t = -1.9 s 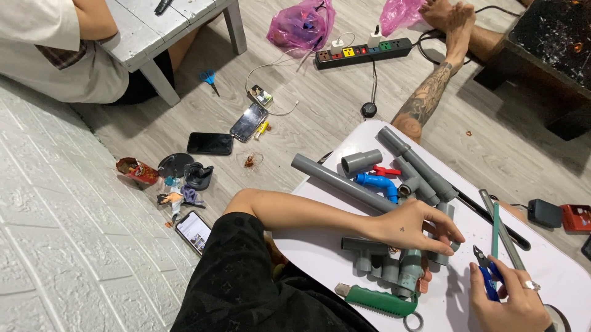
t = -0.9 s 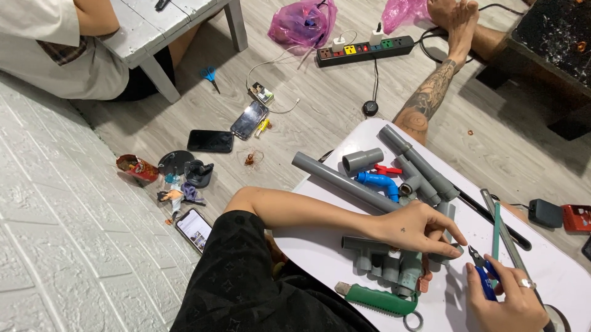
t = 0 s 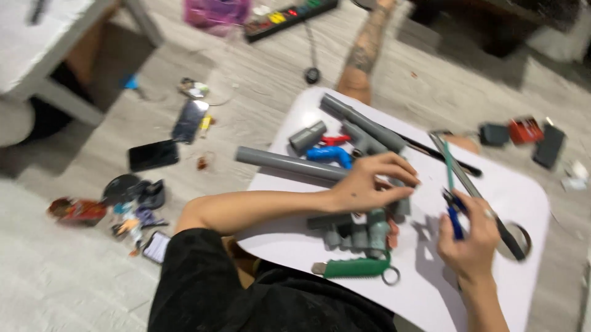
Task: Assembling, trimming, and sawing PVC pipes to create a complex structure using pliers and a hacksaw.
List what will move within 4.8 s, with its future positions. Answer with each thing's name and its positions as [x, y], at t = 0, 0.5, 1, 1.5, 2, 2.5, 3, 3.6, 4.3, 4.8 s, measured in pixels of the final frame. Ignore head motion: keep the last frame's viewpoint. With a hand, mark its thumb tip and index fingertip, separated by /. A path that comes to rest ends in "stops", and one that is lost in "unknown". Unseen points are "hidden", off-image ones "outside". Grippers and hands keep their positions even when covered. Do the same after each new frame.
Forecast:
small gray PVC ring: [409, 187] [426, 186] [428, 191] [424, 192] [424, 194] [425, 193] [425, 193] [425, 192] [424, 197] [423, 189]
blue-handled cutting pliers: [454, 210] [445, 218] [444, 218] stops
left hand: [408, 194]/[415, 187] [421, 198]/[433, 174] [419, 197]/[436, 179] [415, 198]/[431, 183] [414, 199]/[419, 191] [419, 198]/[420, 190] [419, 196]/[419, 189] [418, 197]/[419, 189] [418, 199]/[419, 190] [418, 192]/[425, 181]
right hand: [446, 219]/[455, 191] [440, 220]/[435, 199] [440, 219]/[432, 202] [434, 217]/[429, 201] [435, 221]/[426, 203] [436, 219]/[428, 201] [438, 217]/[427, 201] [436, 215]/[427, 203] [437, 219]/[426, 205] [434, 220]/[424, 205]

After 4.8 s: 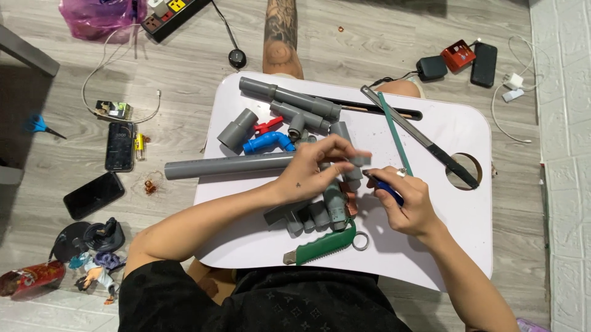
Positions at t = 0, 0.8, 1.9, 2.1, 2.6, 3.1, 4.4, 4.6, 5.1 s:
left hand: [355, 165]/[358, 153] [356, 164]/[353, 159] [357, 169]/[355, 163] [356, 169]/[354, 162] [354, 165]/[353, 160] [348, 178]/[346, 167] [364, 177]/[367, 149] [367, 176]/[369, 149] [365, 181]/[371, 156]
right hand: [377, 187]/[366, 174] [383, 183]/[371, 167] [378, 181]/[368, 171] [378, 182]/[366, 171] [377, 182]/[364, 169] [377, 188]/[368, 169] [385, 181]/[381, 157] [379, 181]/[389, 155] [376, 176]/[388, 155]

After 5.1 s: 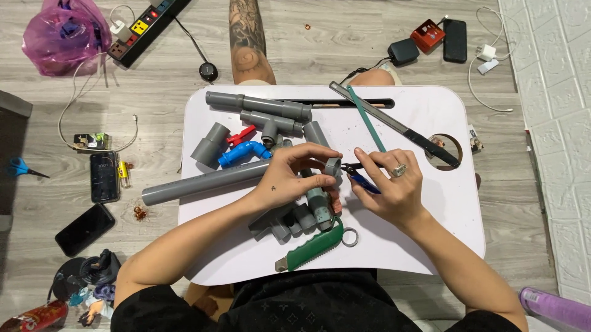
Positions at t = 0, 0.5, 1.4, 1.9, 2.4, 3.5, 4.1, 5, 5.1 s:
small gray PVC ring: [333, 167] [334, 170] [332, 166] [317, 143] [320, 147] [312, 145] [313, 147] [320, 149] [322, 149]
long metal file with black handle: [394, 124] [394, 124] [394, 124] [394, 124] [392, 122] [400, 76] [398, 77] [536, 97] [539, 98]
teal hacksaw blade: [371, 129] [371, 129] [371, 129] [371, 129] [374, 157] [363, 160] stops
left hand: [336, 180]/[338, 153] [340, 185]/[339, 157] [337, 178]/[337, 154] [328, 153]/[321, 131] [330, 157]/[321, 135] [321, 155]/[313, 133] [320, 157]/[313, 135] [326, 164]/[324, 141] [327, 164]/[325, 141]
right hand: [348, 173]/[354, 150] [344, 181]/[346, 154] [354, 171]/[357, 146] [374, 148]/[369, 138] [417, 148]/[422, 141] [417, 117]/[409, 113] [416, 119]/[407, 115] [503, 112]/[503, 100] [508, 110]/[505, 102]

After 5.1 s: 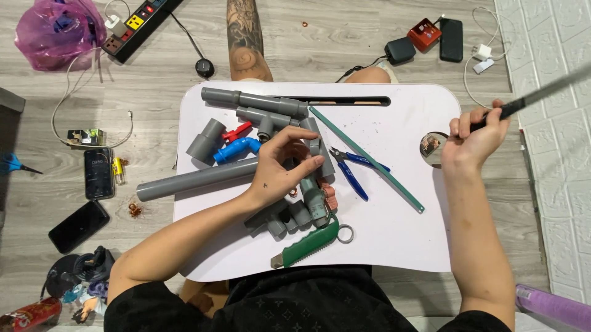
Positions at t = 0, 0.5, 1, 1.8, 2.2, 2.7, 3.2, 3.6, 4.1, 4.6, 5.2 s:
small gray PVC ring: [315, 147] [313, 145] [312, 147] [304, 143] [299, 139] [298, 140] [293, 138] [290, 135] [287, 134] [288, 131] [295, 136]
long metal file with black handle: [531, 98] [374, 108] [315, 145] [313, 136] [313, 136] [314, 137] [310, 138] [307, 133] [303, 134] [303, 133] [303, 127]
left hand: [320, 162]/[318, 138] [321, 155]/[314, 122] [320, 161]/[314, 130] [313, 155]/[308, 129] [309, 151]/[301, 124] [306, 152]/[300, 124] [301, 152]/[297, 120] [295, 146]/[294, 118] [291, 142]/[290, 103] [290, 141]/[287, 101] [300, 146]/[284, 96]
right hand: [501, 110]/[498, 102] [392, 133]/[384, 153] [359, 165]/[365, 176] [354, 160]/[361, 179] [356, 160]/[363, 180] [357, 162]/[365, 182] [354, 163]/[361, 182] [350, 166]/[352, 182] [342, 176]/[333, 181] [343, 176]/[340, 183] [342, 176]/[341, 184]

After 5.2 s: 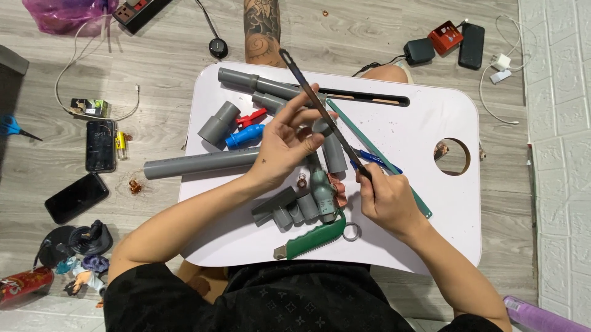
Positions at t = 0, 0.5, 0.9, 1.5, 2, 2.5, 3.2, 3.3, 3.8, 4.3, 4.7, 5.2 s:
small gray PVC ring: [322, 127] [308, 114] [321, 130] [323, 124] [325, 125] [321, 131] [325, 137] [324, 142] [328, 141] [330, 136] stops
long metal file with black handle: [328, 119] [324, 122] [324, 116] [328, 115] [330, 119] [333, 120] [347, 112] [347, 112] [362, 104] [366, 100] [360, 104] [360, 103]
left hand: [327, 138]/[315, 84] [313, 125]/[290, 74] [326, 138]/[306, 88] [326, 137]/[309, 86] [328, 143]/[315, 90] [329, 141]/[313, 89] [332, 151]/[332, 121] [332, 156]/[331, 129] [332, 151]/[330, 129] [332, 146]/[334, 123] stops
right hand: [362, 173]/[359, 181] [361, 174]/[360, 184] [359, 173]/[356, 182] [362, 174]/[359, 183] [363, 173]/[360, 183] [360, 177]/[356, 189] [367, 169]/[357, 181] [367, 168]/[357, 180] [370, 166]/[358, 175] stops

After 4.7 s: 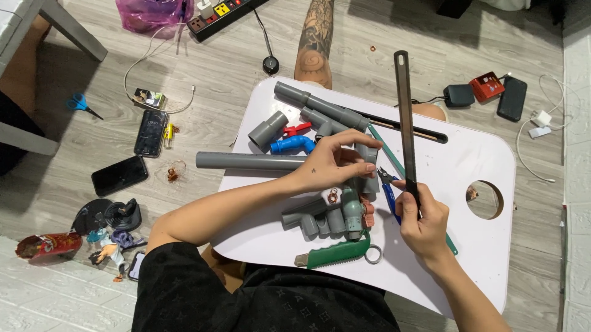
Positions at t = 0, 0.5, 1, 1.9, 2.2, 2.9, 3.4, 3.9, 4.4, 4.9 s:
long metal file with black handle: [407, 131] [407, 130] [412, 131] [394, 137] [390, 139] [378, 147] stops
left hand: [374, 166]/[381, 143] [377, 164]/[381, 143] [376, 169]/[381, 141] [375, 168]/[379, 148] [377, 163]/[378, 147] [375, 165]/[375, 129] [374, 163]/[373, 125] [373, 164]/[371, 125] [370, 161]/[370, 130] [371, 161]/[370, 130]
right hand: [406, 189]/[393, 197] [407, 188]/[395, 193] [411, 190]/[398, 190] [408, 190]/[394, 187] [406, 192]/[393, 188] [400, 197]/[386, 191] stops

